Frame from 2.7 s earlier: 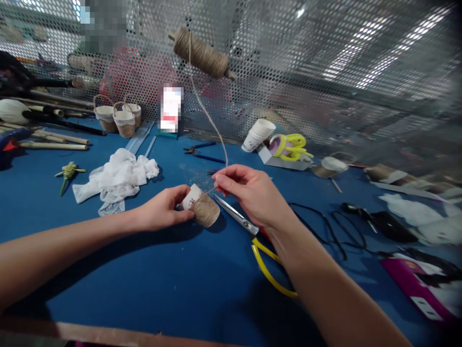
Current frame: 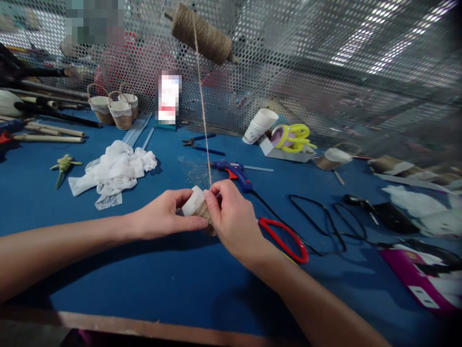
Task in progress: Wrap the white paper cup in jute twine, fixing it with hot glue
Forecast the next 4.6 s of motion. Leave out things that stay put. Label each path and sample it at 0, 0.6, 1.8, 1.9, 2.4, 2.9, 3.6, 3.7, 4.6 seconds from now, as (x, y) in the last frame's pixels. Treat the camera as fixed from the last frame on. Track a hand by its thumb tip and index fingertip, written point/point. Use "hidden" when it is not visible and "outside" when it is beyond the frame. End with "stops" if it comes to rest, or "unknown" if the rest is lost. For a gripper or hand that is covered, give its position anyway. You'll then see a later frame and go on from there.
white paper cup wrapped in jute twine: (201, 208) (203, 214) (202, 214) (205, 215) (207, 224) (216, 302) (210, 215) (210, 217) (209, 219)
strand of jute twine: (206, 135) (205, 138) (199, 139) (197, 137) (206, 128) (198, 157) (183, 136) stops
left hand: (208, 225)/(207, 213) (202, 223)/(202, 216) (198, 214)/(192, 215) (198, 215)/(193, 216) (202, 226)/(198, 224) (203, 290)/(194, 283) (202, 217)/(197, 217) (202, 219)/(196, 220) (200, 219)/(203, 219)
right hand: (207, 192)/(210, 198) (206, 194)/(207, 197) (203, 193)/(203, 194) (203, 180)/(202, 183) (205, 124)/(193, 118) (212, 245)/(199, 264) (205, 172)/(203, 191) (199, 180)/(188, 193) (193, 194)/(188, 193)

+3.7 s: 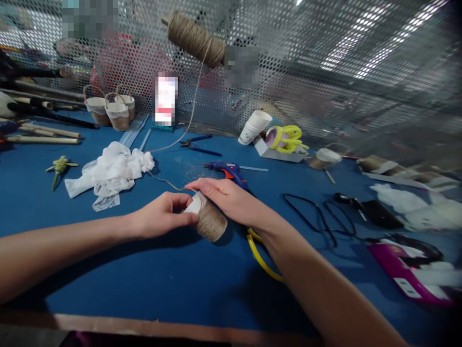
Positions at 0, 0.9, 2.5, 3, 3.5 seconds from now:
white paper cup wrapped in jute twine: (207, 217) (207, 218) (201, 206) stops
blue hot glue gun: (230, 171) (230, 171) (257, 187) (254, 207) (254, 212)
left hand: (200, 219)/(193, 220) (197, 218)/(200, 218) (194, 206)/(191, 211) stops
right hand: (196, 181)/(186, 193) (191, 194)/(186, 194) (244, 206)/(238, 208) (245, 221)/(233, 220) (250, 228)/(232, 225)

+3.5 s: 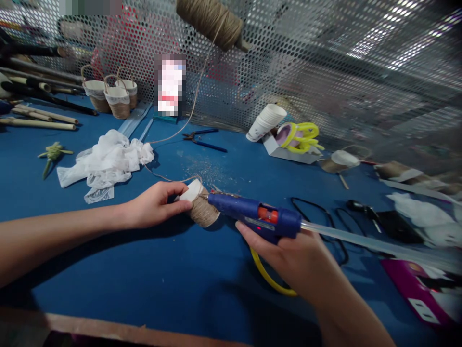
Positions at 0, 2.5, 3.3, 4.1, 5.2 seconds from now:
blue hot glue gun: (260, 217) (269, 213) (271, 203) (272, 205) hidden
right hand: (253, 233)/(232, 227) (249, 223)/(258, 242) (249, 215)/(266, 241) (246, 217)/(260, 232) unknown

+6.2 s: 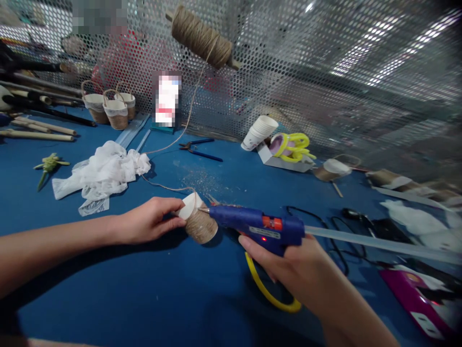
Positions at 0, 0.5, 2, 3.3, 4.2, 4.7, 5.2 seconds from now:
white paper cup wrapped in jute twine: (198, 219) (197, 216) (197, 219) (202, 225) (204, 239) (204, 234) (206, 234)
blue hot glue gun: (258, 232) (252, 239) (256, 219) (239, 184) stops
strand of jute twine: (180, 138) (180, 138) (180, 138) (180, 138) (190, 138) (189, 141) (192, 139)
left hand: (186, 221)/(186, 224) (187, 219)/(182, 223) (184, 220)/(178, 225) (187, 228)/(185, 230) (190, 237)/(186, 239) (192, 230)/(187, 232) (191, 234)/(186, 237)

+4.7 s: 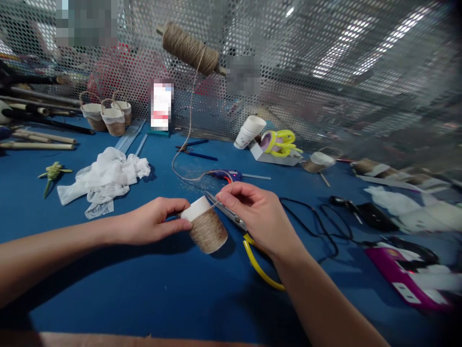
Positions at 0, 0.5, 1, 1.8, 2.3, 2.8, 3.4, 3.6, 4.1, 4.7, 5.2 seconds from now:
white paper cup wrapped in jute twine: (205, 226) (207, 226) (209, 227) (200, 219) (199, 221) (199, 222) (199, 217) (199, 218) (208, 231) (217, 253) (216, 245)
left hand: (194, 223)/(190, 226) (193, 227)/(189, 230) (189, 230)/(190, 234) (203, 236)/(201, 224) (197, 228)/(194, 225) (198, 231)/(197, 222) (192, 217)/(185, 220) (191, 218)/(186, 221) (203, 228)/(198, 228) (206, 247)/(202, 249) (208, 244)/(202, 245)
right hand: (218, 194)/(219, 198) (216, 195)/(219, 199) (215, 196)/(217, 208) (210, 199)/(211, 205) (209, 200)/(209, 206) (206, 203)/(208, 209) (211, 199)/(211, 202) (236, 181)/(239, 180) (214, 185)/(201, 206) (203, 215)/(191, 220) (207, 202)/(194, 208)

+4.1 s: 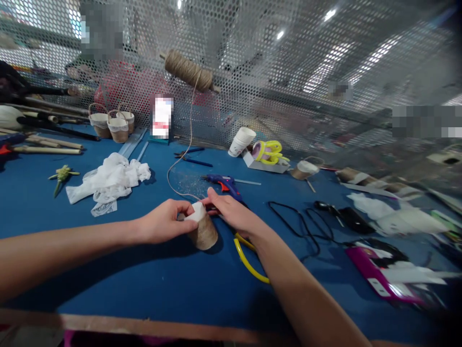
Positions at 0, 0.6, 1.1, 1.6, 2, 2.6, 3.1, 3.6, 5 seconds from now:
white paper cup wrapped in jute twine: (202, 227) (210, 246) (210, 239) (207, 235) (206, 238) (188, 206) stops
blue hot glue gun: (227, 184) (227, 184) (227, 184) (227, 184) (226, 183) (231, 187) (230, 206) (229, 215) (230, 220)
left hand: (198, 223)/(194, 224) (201, 241)/(197, 243) (202, 238)/(197, 239) (200, 233)/(193, 235) (198, 234)/(193, 236) (182, 203)/(177, 204) (180, 203)/(174, 205) (180, 206)/(177, 208) (179, 209)/(175, 211)
right hand: (209, 187)/(197, 207) (198, 211)/(188, 216) (202, 201)/(190, 207) (237, 183)/(240, 178) (226, 183)/(228, 180) (221, 198)/(216, 194) (214, 215)/(219, 225) (217, 224)/(213, 227) (219, 231)/(211, 226)

